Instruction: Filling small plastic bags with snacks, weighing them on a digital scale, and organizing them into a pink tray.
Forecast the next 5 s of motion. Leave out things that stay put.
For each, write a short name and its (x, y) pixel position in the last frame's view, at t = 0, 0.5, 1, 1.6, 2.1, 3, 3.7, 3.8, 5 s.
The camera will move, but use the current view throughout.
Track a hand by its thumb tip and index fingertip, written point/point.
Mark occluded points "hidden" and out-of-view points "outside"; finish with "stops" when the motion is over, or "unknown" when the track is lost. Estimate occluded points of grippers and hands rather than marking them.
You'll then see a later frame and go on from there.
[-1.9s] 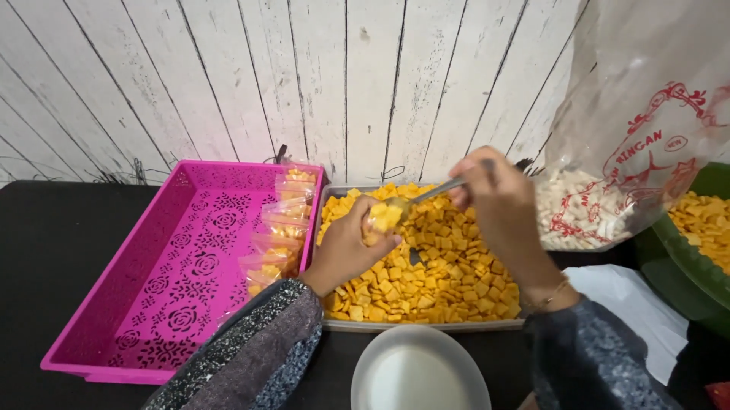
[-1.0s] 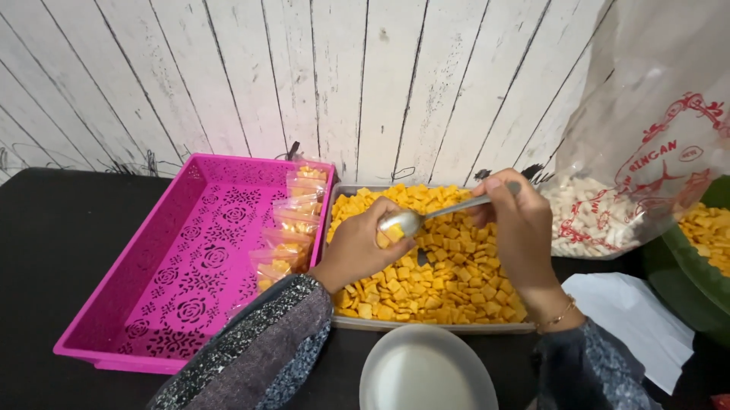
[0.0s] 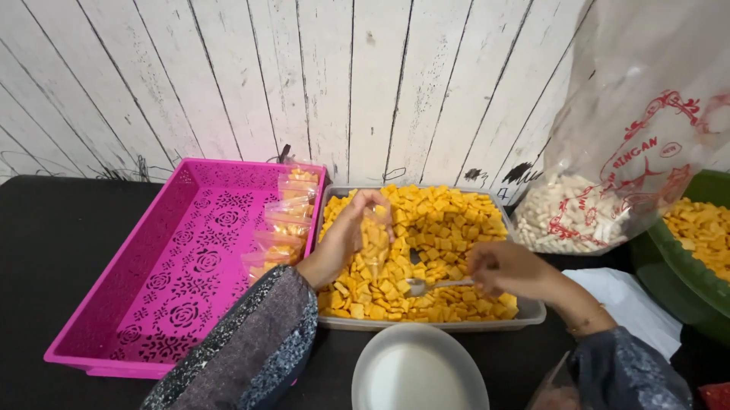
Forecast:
small clear snack bag: (374, 241) (397, 245) (412, 349) (426, 369) (423, 358) (393, 237) (389, 249) (386, 249) (416, 408)
left hand: (360, 199)/(384, 203) (387, 219)/(397, 187) (326, 180)/(358, 177) (309, 226)/(330, 233) (301, 225)/(324, 233) (397, 252)/(385, 224) (389, 248)/(379, 237) (388, 251)/(383, 232) (339, 229)/(345, 219)
right hand: (473, 283)/(470, 276) (388, 255)/(399, 224) (436, 332)/(433, 316) (426, 324)/(422, 316) (428, 324)/(417, 305) (449, 230)/(449, 229) (440, 237)/(439, 239) (437, 238)/(435, 236) (410, 333)/(414, 325)

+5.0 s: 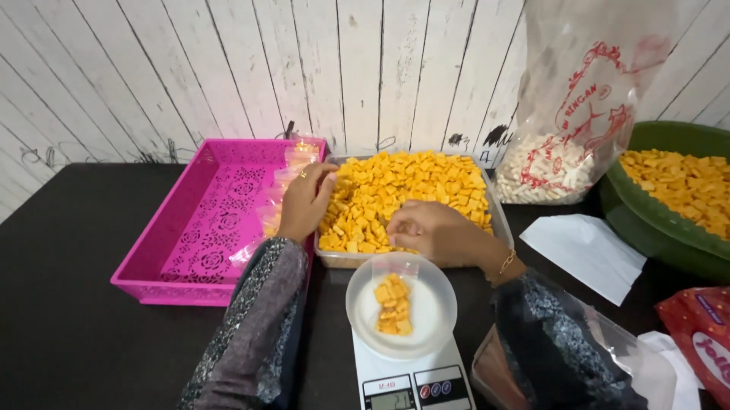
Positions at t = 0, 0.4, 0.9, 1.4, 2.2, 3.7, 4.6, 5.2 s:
small clear snack bag: (394, 298) (394, 298) (390, 300) (387, 278) (376, 192) (325, 205) (275, 257) (262, 252)
left hand: (333, 175)/(338, 169) (324, 173)/(330, 168) (327, 174)/(334, 168) (348, 183)/(357, 181) (373, 169)/(375, 167) (257, 140)/(273, 139) (241, 223)/(252, 236) (428, 241)/(428, 246)
right hand: (386, 240)/(392, 240) (389, 242)/(391, 241) (391, 274)/(393, 264) (392, 256)/(392, 252) (400, 184)/(402, 185) (340, 180)/(341, 176) (280, 259)/(282, 252) (503, 309)/(507, 292)

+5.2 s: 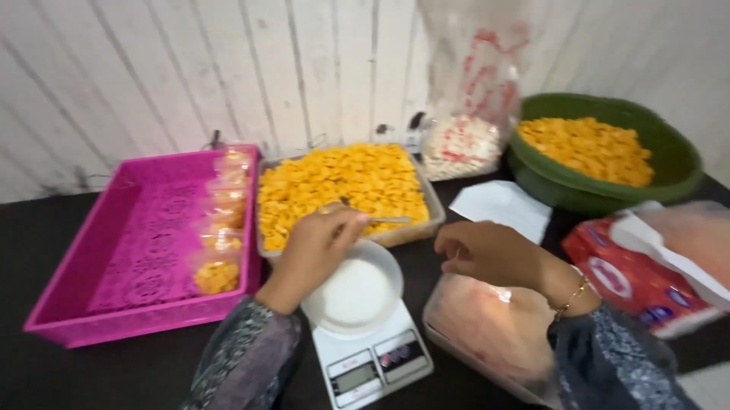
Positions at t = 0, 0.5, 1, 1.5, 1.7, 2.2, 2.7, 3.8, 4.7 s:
metal spoon: (383, 220) (383, 220) (383, 220) (383, 220) (383, 220) (383, 220) (383, 220) (371, 217) (372, 177)
small clear snack bag: hidden hidden (438, 248) (360, 202) (332, 186) (319, 186) (326, 183) (304, 169) (305, 169)
clear plastic pack of empty bags: (493, 325) (502, 326) (507, 309) (455, 316) (455, 316) hidden hidden hidden hidden
left hand: (365, 218)/(367, 224) (459, 287)/(455, 274) (434, 242)/(439, 230) (357, 175)/(350, 159) (330, 168)/(324, 151) (321, 167)/(318, 154) (328, 176)/(320, 161) (331, 178)/(306, 157) (328, 174)/(307, 156)
right hand: (443, 269)/(444, 253) (472, 281)/(474, 279) (493, 229)/(500, 217) (371, 191)/(371, 173) (335, 168)/(334, 157) (321, 181)/(326, 164) (335, 171)/(336, 174) (379, 204)/(394, 201) (371, 152)/(374, 164)

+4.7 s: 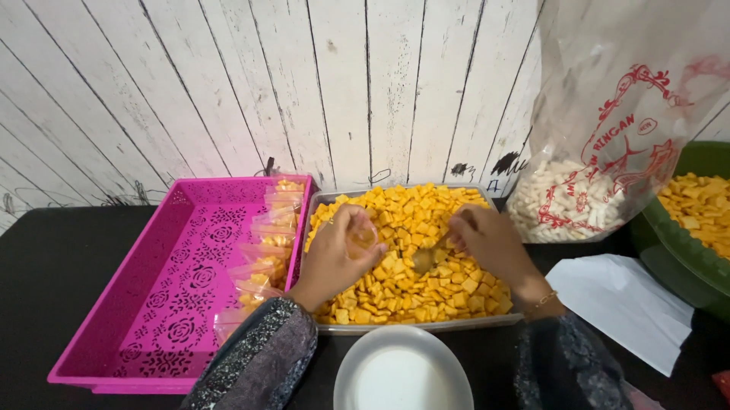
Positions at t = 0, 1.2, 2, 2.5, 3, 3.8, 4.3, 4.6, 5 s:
metal spoon: (441, 243) (365, 201) (427, 228) (420, 244) (426, 185) (436, 182) (416, 237) (414, 243) (431, 186)
small clear snack bag: (362, 240) (351, 231) (345, 230) (341, 228) (350, 230) (346, 231) (345, 230) (340, 228) (339, 228)
left hand: (389, 249)/(366, 225) (377, 241)/(351, 216) (373, 231)/(348, 211) (370, 228)/(344, 207) (375, 240)/(350, 211) (372, 234)/(353, 211) (374, 231)/(355, 211) (367, 224)/(344, 203) (362, 227)/(337, 206)
right hand: (447, 220)/(448, 233) (357, 182)/(358, 196) (435, 210)/(434, 223) (436, 231)/(424, 238) (456, 154)/(443, 163) (463, 162)/(449, 174) (419, 220)/(415, 229) (437, 224)/(426, 232) (467, 157)/(456, 166)

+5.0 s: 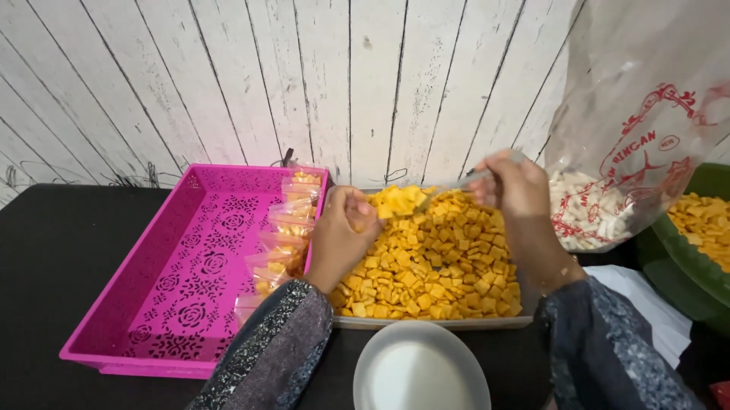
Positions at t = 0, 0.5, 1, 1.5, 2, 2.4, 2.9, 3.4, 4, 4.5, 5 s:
metal spoon: (451, 187) (403, 187) (439, 180) (440, 240) (470, 201) (420, 184) (452, 202) (451, 273) (443, 280) (445, 283) hidden
small clear snack bag: (362, 222) (366, 220) (361, 220) (359, 219) (367, 223) (368, 218) (369, 224) (365, 234) (385, 238) (391, 246) (377, 238)
left hand: (385, 222)/(361, 200) (396, 229)/(369, 202) (389, 225)/(371, 207) (384, 217)/(365, 199) (389, 227)/(370, 198) (399, 230)/(372, 196) (395, 233)/(374, 199) (382, 229)/(367, 181) (389, 255)/(394, 200) (406, 265)/(403, 199) (406, 257)/(375, 176)
right hand: (493, 161)/(482, 168) (421, 168)/(410, 175) (483, 155)/(468, 168) (459, 222)/(452, 226) (510, 179)/(500, 186) (447, 164)/(436, 173) (495, 182)/(480, 189) (471, 281)/(470, 273) (463, 291)/(460, 284) (464, 295)/(463, 285) (379, 245)/(382, 241)

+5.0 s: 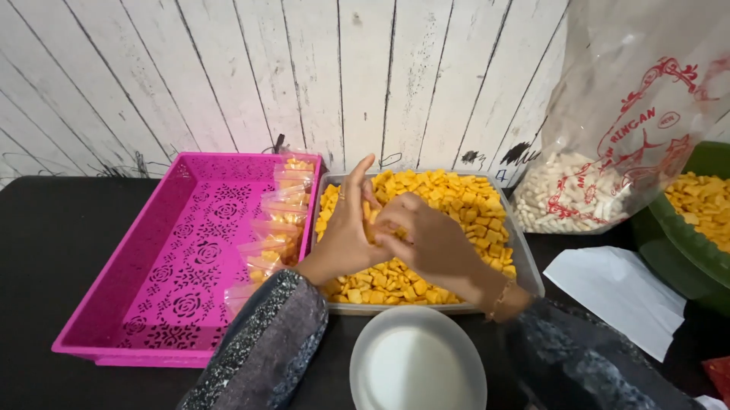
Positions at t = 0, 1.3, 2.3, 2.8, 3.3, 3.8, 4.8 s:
small clear snack bag: (372, 224) (414, 343) (411, 349) (401, 258) (393, 248) (394, 243) (416, 238)
left hand: (402, 243)/(368, 161) (372, 264)/(369, 252) (403, 317)/(400, 304) (410, 240)/(418, 217) (396, 235)/(403, 217) (402, 236)/(402, 221) (416, 247)/(413, 233)
right hand: (374, 231)/(377, 227) (471, 334)/(467, 311) (428, 307)/(431, 300) (436, 230)/(440, 224) (428, 238)/(425, 234) (431, 249)/(430, 245) (442, 241)/(441, 241)

